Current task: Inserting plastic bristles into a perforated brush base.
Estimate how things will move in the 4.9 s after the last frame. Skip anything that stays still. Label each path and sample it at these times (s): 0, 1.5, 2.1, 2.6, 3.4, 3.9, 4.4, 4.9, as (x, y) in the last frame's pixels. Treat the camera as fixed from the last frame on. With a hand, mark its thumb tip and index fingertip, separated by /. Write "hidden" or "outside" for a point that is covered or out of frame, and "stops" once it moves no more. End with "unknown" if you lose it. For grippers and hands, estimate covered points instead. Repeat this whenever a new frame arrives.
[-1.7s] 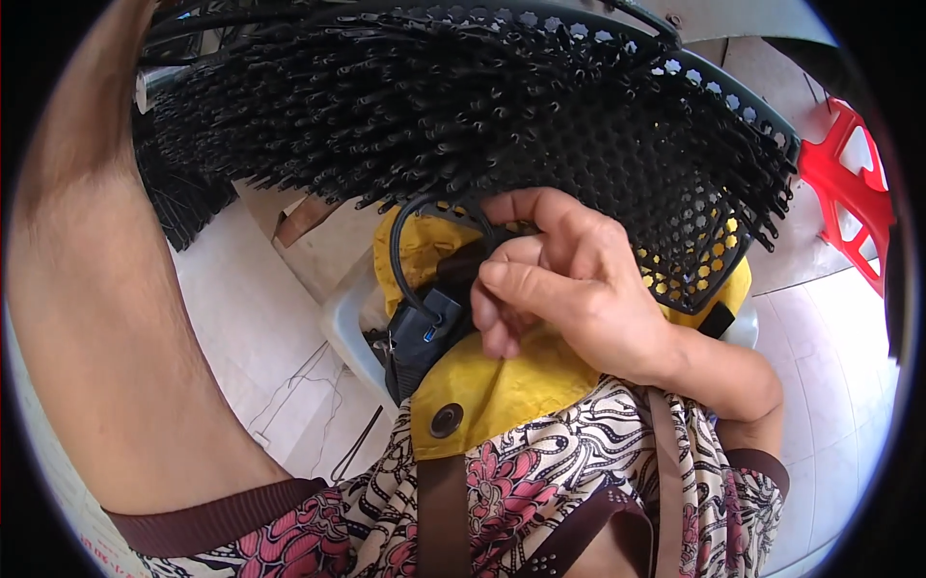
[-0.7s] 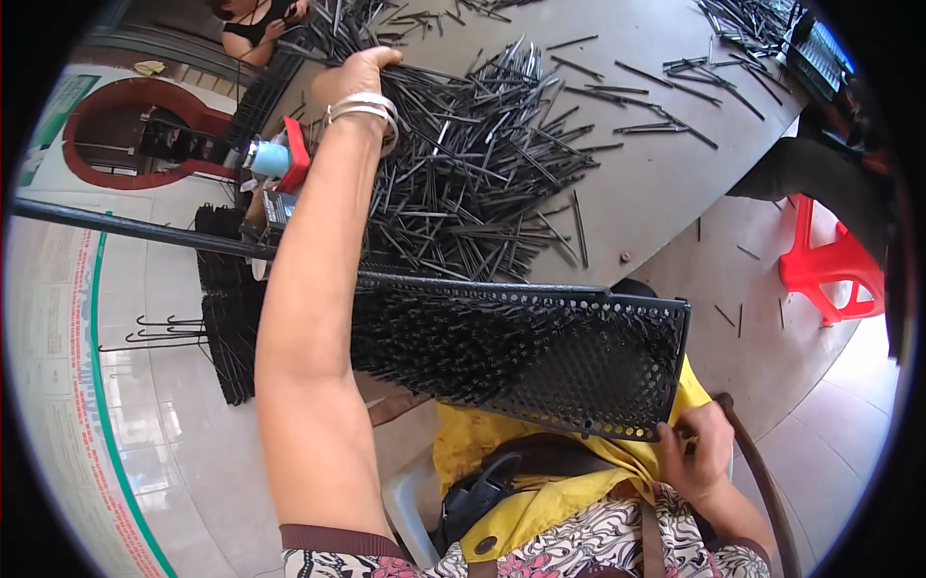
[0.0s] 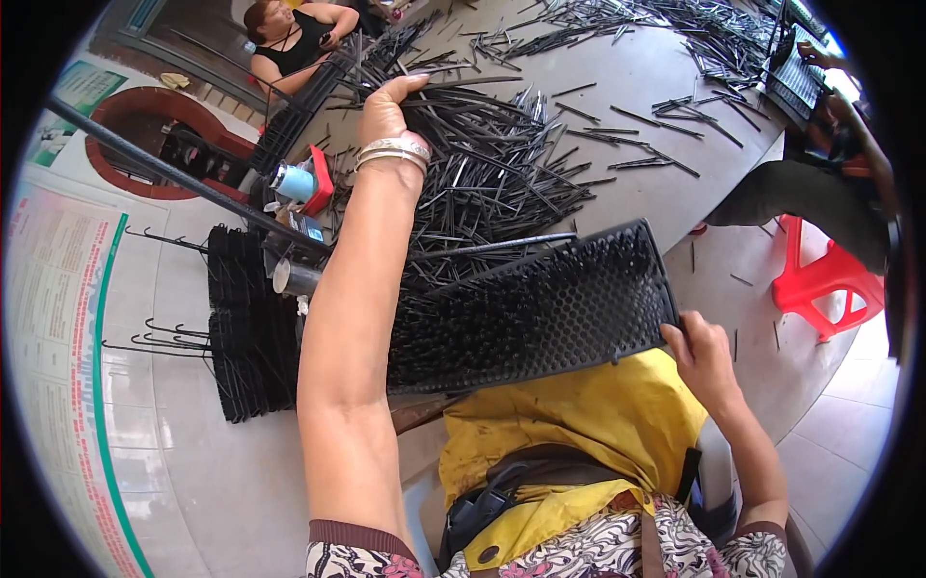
bundle of black plastic bristles: (383, 69) (543, 445) (506, 448) (537, 446) (552, 437) (555, 439) (556, 435) (565, 434)
black plastic bristle: hidden hidden hidden (552, 409) (580, 266) (544, 259) hidden hidden
black plastic bristle: hidden hidden hidden hidden hidden hidden (574, 375) (618, 272)
left hand: (421, 74)/(418, 72) (562, 454)/(567, 428) (528, 474)/(529, 428) (557, 468)/(562, 437) (565, 468)/(578, 437) (564, 469)/(583, 436) (566, 463)/(582, 432) (572, 468)/(590, 438)
right hand: (673, 330)/(679, 320) (583, 460)/(574, 436) (575, 469)/(570, 450) (578, 398)/(575, 385) (601, 246)/(604, 231) (565, 254)/(564, 251) (590, 345)/(588, 338) (631, 242)/(636, 237)

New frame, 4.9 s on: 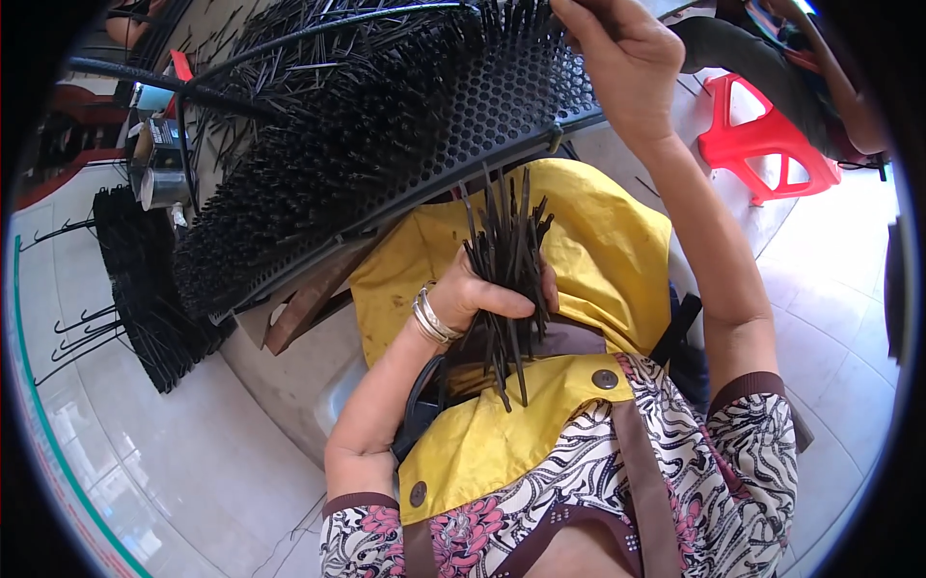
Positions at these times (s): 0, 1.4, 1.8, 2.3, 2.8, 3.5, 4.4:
black perforated brush base: (391, 137) (391, 137) (391, 137) (367, 160) (362, 166) (388, 162) (388, 162)
bundle of black plastic bristles: (508, 267) (508, 272) (506, 274) (505, 278) (514, 280) (483, 271) (500, 284)
black plastic bristle: hidden (522, 44) (457, 35) hidden hidden hidden hidden
left hand: (528, 311)/(542, 269) (530, 310)/(544, 260) (528, 317)/(544, 267) (525, 316)/(538, 262) (536, 321)/(546, 273) (511, 305)/(519, 250) (514, 318)/(539, 267)
right hand: (561, 5)/(566, 4) (547, 3)/(547, 8) (478, 11)/(488, 6) (585, 33)/(601, 11) (616, 94)/(607, 102) (566, 162)/(572, 130) (583, 51)/(579, 40)

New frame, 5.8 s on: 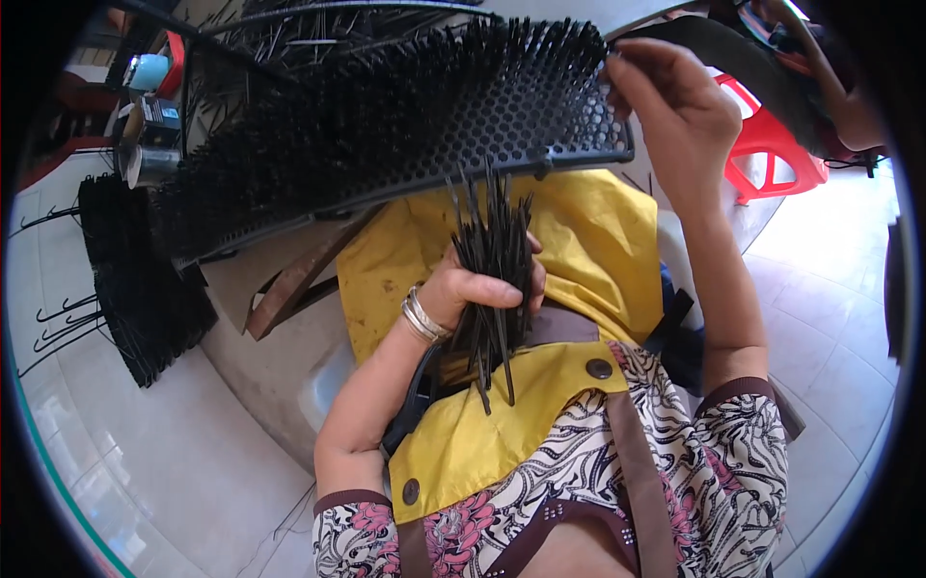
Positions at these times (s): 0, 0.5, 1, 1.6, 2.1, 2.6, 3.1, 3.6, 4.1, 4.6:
black plastic bristle: (582, 87) (508, 47) hidden hidden hidden hidden hidden hidden hidden hidden
black plastic bristle: hidden hidden (509, 192) (561, 53) hidden hidden hidden hidden hidden hidden
black plastic bristle: hidden hidden hidden hidden hidden (526, 182) (564, 61) hidden hidden hidden
black plastic bristle: hidden hidden hidden hidden hidden hidden hidden hidden (547, 107) (444, 69)
left hand: (512, 299)/(534, 248) (520, 306)/(539, 248) (521, 305)/(545, 253) (526, 302)/(552, 236) (528, 306)/(549, 236) (536, 304)/(550, 234) (529, 303)/(547, 214) stops
right hand: (610, 72)/(607, 53) (532, 34)/(522, 19) (523, 185)/(520, 174) (593, 26)/(597, 19) (520, 100)/(519, 72) (536, 165)/(537, 150) (588, 36)/(599, 27) (509, 76)/(505, 54) (563, 69)/(568, 53) (463, 72)/(464, 49)

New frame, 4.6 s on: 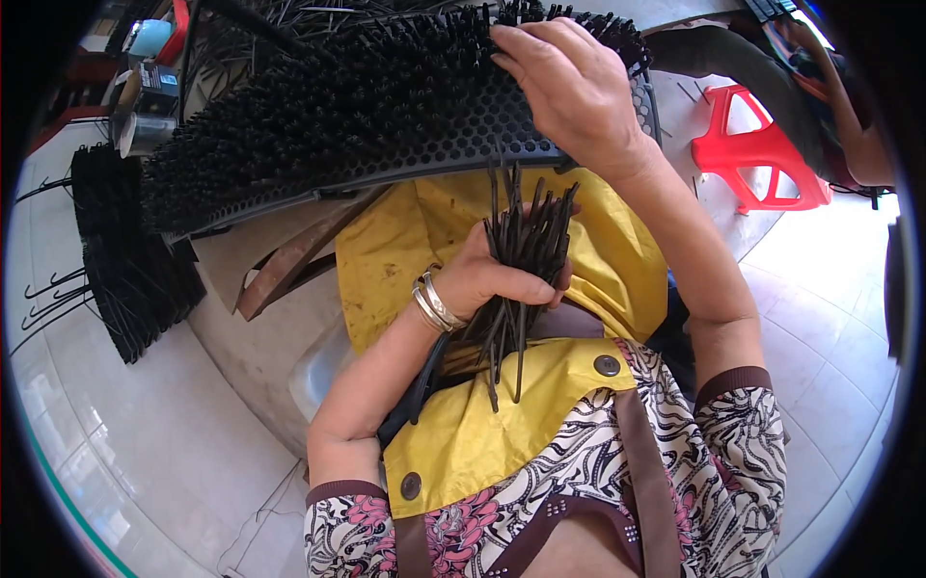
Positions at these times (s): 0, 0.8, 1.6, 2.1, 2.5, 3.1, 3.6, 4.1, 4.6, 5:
bundle of black plastic bristles: (525, 260) (541, 261) (545, 259) (542, 260) (535, 259) stops
black plastic bristle: hidden hidden (520, 194) (560, 101) (489, 57) hidden hidden hidden hidden hidden
few black plastic bristles: hidden hidden hidden hidden hidden (531, 210) (592, 145) (607, 60) (610, 38) (602, 33)
left hand: (550, 297)/(570, 213) (566, 305)/(589, 226) (562, 303)/(584, 221) (563, 303)/(584, 224) (556, 296)/(576, 219) (556, 312)/(583, 230) (552, 303)/(588, 233) (547, 305)/(577, 228) stops
right hand: (506, 50)/(515, 25) (566, 98)/(564, 86) (534, 69)/(535, 48) (572, 73)/(583, 51) (515, 63)/(521, 52) (534, 188)/(527, 171) (632, 88)/(623, 81) (642, 31)/(647, 28) (636, 5)/(644, 4) (626, 13)/(641, 14)

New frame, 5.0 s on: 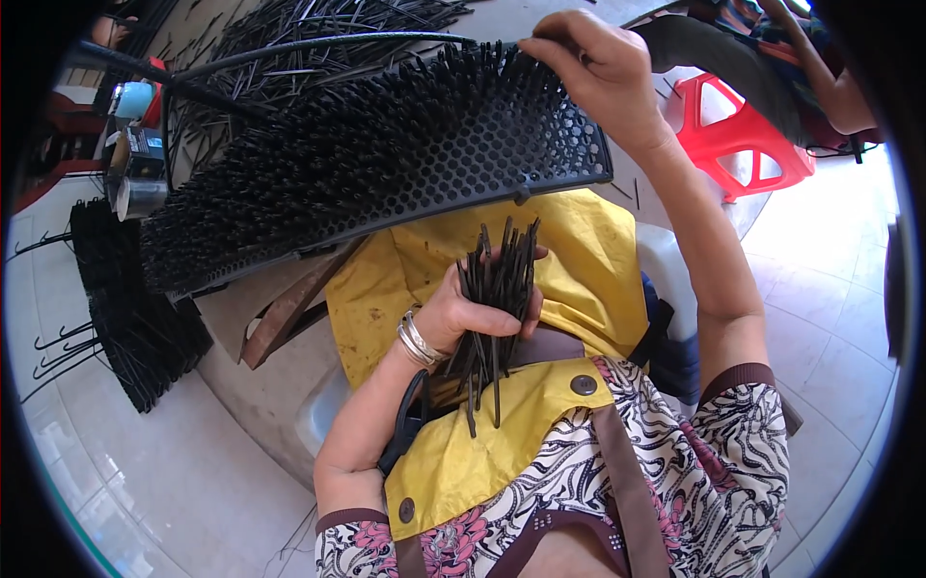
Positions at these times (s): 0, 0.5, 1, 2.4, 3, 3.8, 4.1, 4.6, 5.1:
bundle of black plastic bristles: (496, 296) (487, 298) (483, 307) (488, 300) (483, 298) (484, 294) (481, 297) stops
few black plastic bristles: (514, 69) (479, 67) hidden hidden hidden hidden hidden hidden hidden
few black plastic bristles: hidden hidden (510, 257) (579, 166) (551, 98) (523, 80) (520, 75) hidden hidden
few black plastic bristles: hidden hidden hidden hidden hidden hidden hidden (506, 253) (531, 227)
left hand: (508, 335)/(531, 254) (505, 330)/(531, 256) (500, 333)/(531, 274) (503, 331)/(529, 278) (498, 326)/(522, 267) (494, 326)/(520, 264) (494, 327)/(522, 268) (495, 328)/(521, 273) (501, 331)/(528, 276)
right hand: (533, 43)/(549, 39) (503, 52)/(513, 41) (520, 228)/(516, 228) (641, 129)/(628, 120) (575, 73)/(581, 69) (525, 51)/(541, 53) (538, 55)/(565, 68) (507, 231)/(511, 232) (550, 172)/(544, 175)

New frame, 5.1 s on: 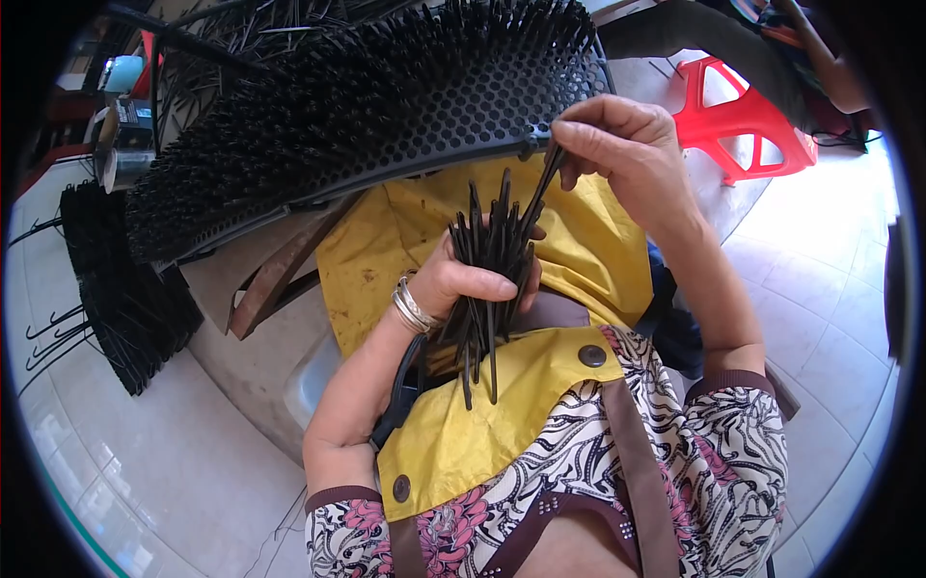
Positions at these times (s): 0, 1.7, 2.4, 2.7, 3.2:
few black plastic bristles: hidden hidden (533, 219) (547, 221) (583, 137)
right hand: (566, 124)/(559, 128) (528, 83)/(532, 59) (547, 195)/(544, 191) (549, 202)/(548, 199) (636, 97)/(620, 97)

